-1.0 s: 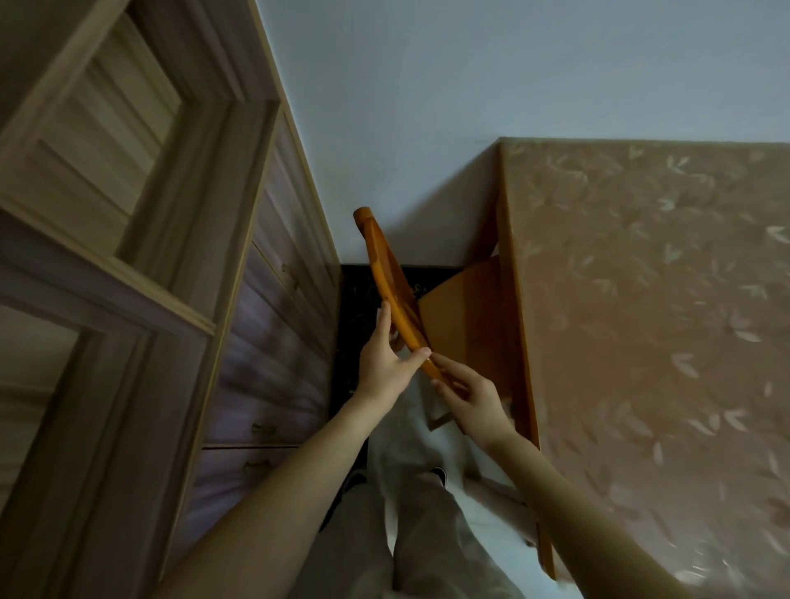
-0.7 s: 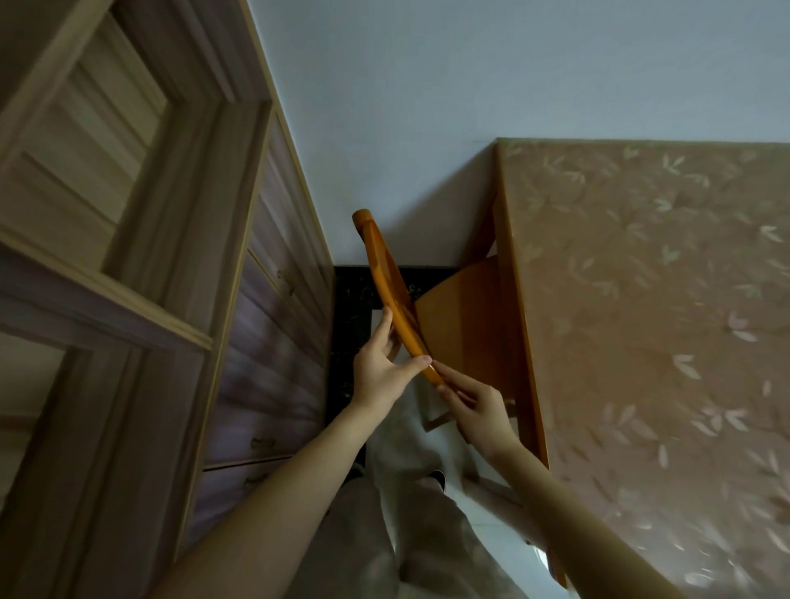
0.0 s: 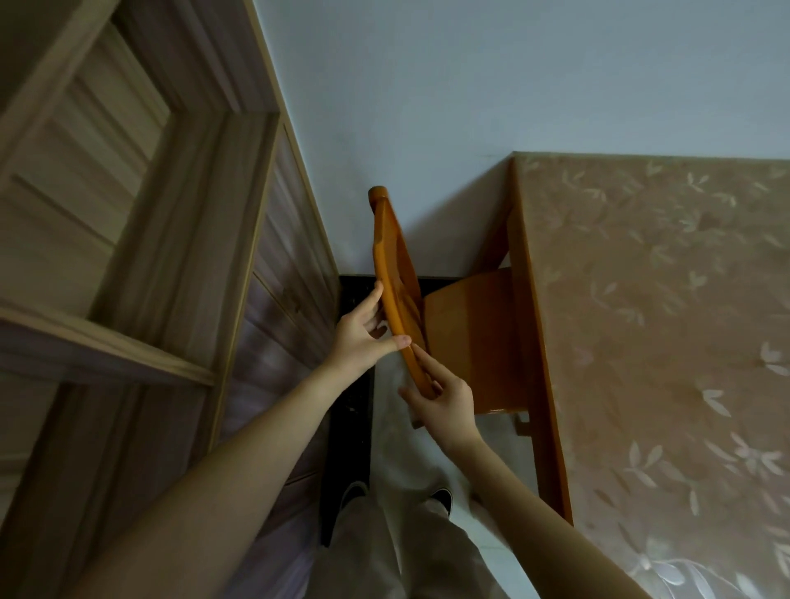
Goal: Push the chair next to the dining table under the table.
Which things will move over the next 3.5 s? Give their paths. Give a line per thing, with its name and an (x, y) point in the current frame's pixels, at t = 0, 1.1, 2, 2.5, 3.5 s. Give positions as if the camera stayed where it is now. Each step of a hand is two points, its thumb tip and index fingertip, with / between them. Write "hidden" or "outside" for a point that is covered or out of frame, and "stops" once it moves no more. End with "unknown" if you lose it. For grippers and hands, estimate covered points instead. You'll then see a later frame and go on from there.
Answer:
orange wooden chair: (430, 321) (447, 300) (453, 283) (455, 290) (443, 248)
left hand: (409, 345)/(379, 288) (426, 322)/(398, 267) (435, 293)/(410, 241) (433, 287)/(428, 240) (413, 229)/(425, 217)
right hand: (400, 387)/(415, 342) (416, 371)/(431, 319) (427, 337)/(440, 293) (430, 337)/(445, 297) (417, 279)/(432, 259)

